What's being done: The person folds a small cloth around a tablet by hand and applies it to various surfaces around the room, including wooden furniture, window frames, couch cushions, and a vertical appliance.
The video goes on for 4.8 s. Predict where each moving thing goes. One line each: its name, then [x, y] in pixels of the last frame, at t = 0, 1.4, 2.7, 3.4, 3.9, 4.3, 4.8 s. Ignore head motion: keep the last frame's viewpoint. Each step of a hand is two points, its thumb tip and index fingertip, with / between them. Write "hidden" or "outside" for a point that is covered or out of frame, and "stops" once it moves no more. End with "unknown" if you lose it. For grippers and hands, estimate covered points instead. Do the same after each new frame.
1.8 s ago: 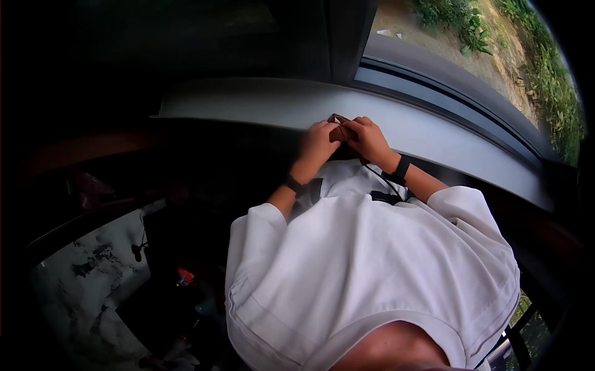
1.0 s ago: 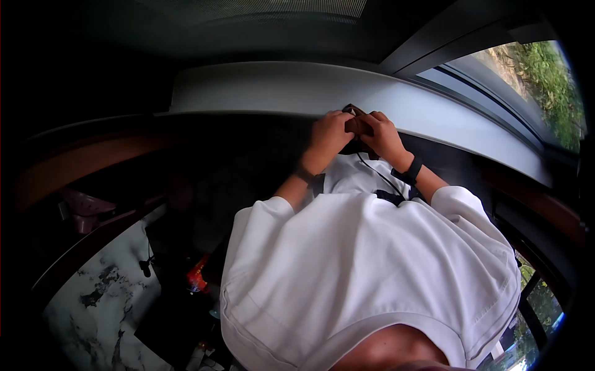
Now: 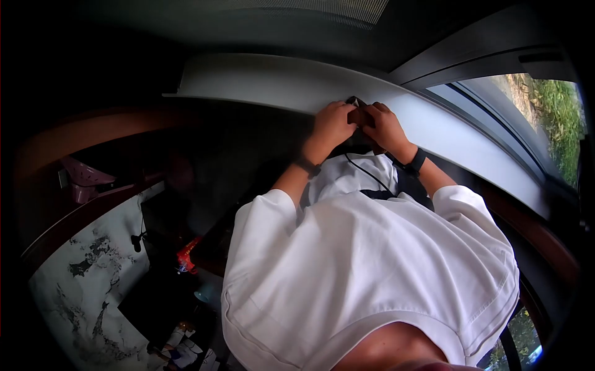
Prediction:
small brown cloth with white tag: [360, 114] [100, 95] [60, 100] [78, 110] [92, 104] [65, 111] [120, 102]
left hand: [353, 123]/[353, 112] [105, 102]/[90, 97] [67, 100]/[51, 111] [85, 105]/[67, 111] [100, 98]/[83, 103] [72, 100]/[56, 110] [123, 96]/[113, 97]
right hand: [366, 126]/[361, 109] [102, 95]/[90, 93] [66, 92]/[51, 96] [83, 102]/[70, 105] [97, 103]/[85, 103] [69, 108]/[55, 112] [123, 102]/[112, 100]

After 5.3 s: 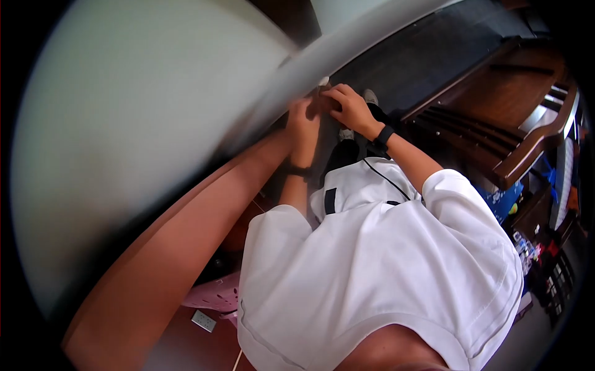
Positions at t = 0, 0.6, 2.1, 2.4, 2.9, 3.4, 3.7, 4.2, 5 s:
small brown cloth with white tag: [324, 100] [399, 157] [474, 223] [469, 209] [468, 209] [464, 206] [455, 199] [449, 203] [451, 206]
left hand: [317, 109]/[312, 99] [393, 161]/[395, 150] [471, 222]/[475, 220] [465, 208]/[470, 205] [464, 206]/[471, 205] [459, 202]/[468, 204] [450, 195]/[456, 200] [446, 199]/[451, 204] [448, 202]/[453, 208]
right hand: [332, 109]/[324, 93] [402, 166]/[404, 152] [470, 227]/[476, 221] [465, 213]/[472, 207] [464, 213]/[471, 208] [461, 206]/[467, 206] [454, 200]/[456, 203] [448, 199]/[452, 204] [448, 201]/[453, 206]

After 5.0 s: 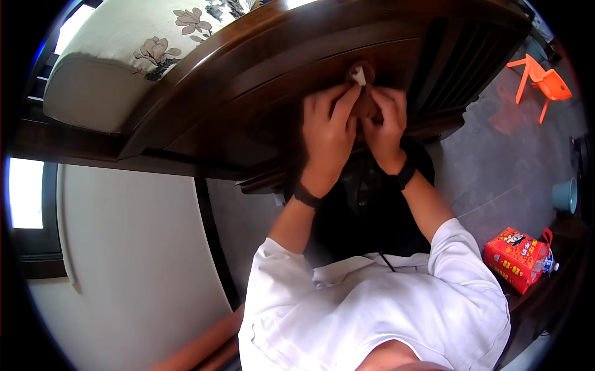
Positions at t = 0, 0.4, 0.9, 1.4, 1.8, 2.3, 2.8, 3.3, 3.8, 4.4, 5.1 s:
small brown cloth with white tag: [364, 95] [290, 113] [382, 94] [281, 96] [362, 91] [218, 143] [215, 170] [257, 175] [309, 161] [339, 148] [371, 105]
left hand: [345, 109]/[358, 88] [282, 126]/[280, 108] [360, 109]/[375, 90] [273, 109]/[267, 90] [340, 108]/[351, 84] [221, 153]/[207, 140] [221, 168]/[215, 164] [259, 174]/[257, 168] [306, 162]/[303, 154] [334, 153]/[332, 148] [364, 116]/[363, 94]
right hand: [363, 107]/[364, 88] [298, 120]/[289, 105] [371, 103]/[380, 88] [297, 105]/[282, 86] [355, 97]/[362, 81] [231, 149]/[216, 141] [229, 174]/[216, 165] [271, 178]/[264, 171] [317, 164]/[312, 155] [340, 150]/[338, 143] [381, 113]/[377, 89]

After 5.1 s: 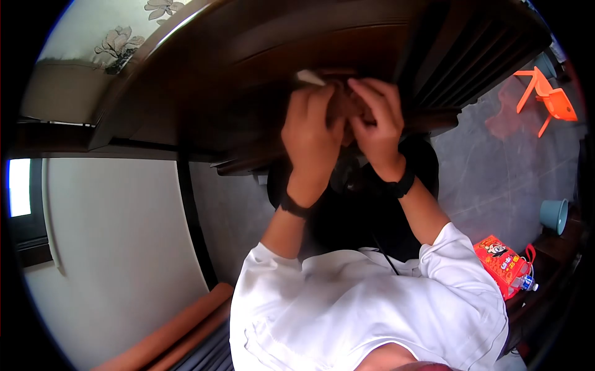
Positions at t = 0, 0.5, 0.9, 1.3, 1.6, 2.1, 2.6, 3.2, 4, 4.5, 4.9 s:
small brown cloth with white tag: [342, 98] [332, 108] outside [157, 4] outside outside hidden hidden hidden hidden outside
left hand: [334, 110]/[333, 87] [325, 120]/[320, 100] [214, 17]/outside [151, 31]/[145, 19] outside outside unknown
right hand: [355, 108]/[349, 81] [342, 113]/[334, 95] outside outside outside outside unknown

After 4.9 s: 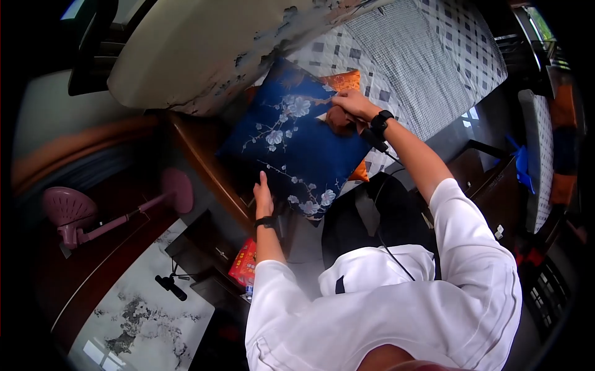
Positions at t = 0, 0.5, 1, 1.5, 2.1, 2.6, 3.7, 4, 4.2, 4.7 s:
small brown cloth with white tag: [340, 120] [432, 123] [478, 26] [463, 17] [397, 90] [328, 94] [376, 43] [386, 51] [389, 49] [357, 76]
blue floral cushion: [296, 141] [374, 98] outside outside outside stops
orange floral cushion: [344, 85] [344, 85] [344, 85] [344, 85] [344, 85] [301, 135] [309, 35] [316, 35] [317, 36] [281, 56]
left hand: [262, 172]/[261, 176] [363, 134]/[342, 127] [443, 7]/[429, 2] outside [383, 111]/[376, 109] [277, 174]/[276, 177] [280, 51]/[266, 52] [286, 48]/[272, 51] [285, 50]/[274, 56] [239, 98]/[235, 102]
right hand: [335, 101]/[337, 106] [427, 104]/[425, 108] [477, 14]/[475, 16] [464, 5]/[463, 6] [392, 83]/[385, 77] [316, 88]/[311, 78] [372, 30]/[368, 21] [379, 38]/[374, 26] [383, 38]/[375, 30] [348, 67]/[336, 53]

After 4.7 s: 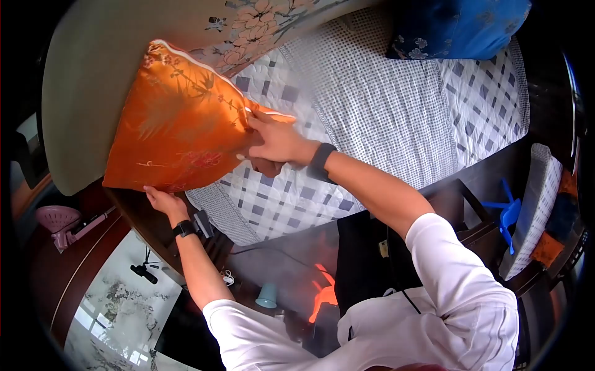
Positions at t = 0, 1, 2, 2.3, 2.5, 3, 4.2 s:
small brown cloth with white tag: [265, 160] [509, 78] [522, 83] [562, 127] hidden [578, 134] hidden
left hand: [144, 185]/[147, 179] [434, 62]/[419, 39] [476, 38]/[452, 15] [551, 137]/[552, 111] unknown
right hand: [249, 153]/[246, 118] [519, 67]/[519, 53] [527, 74]/[525, 67] [563, 125]/[563, 118] unknown

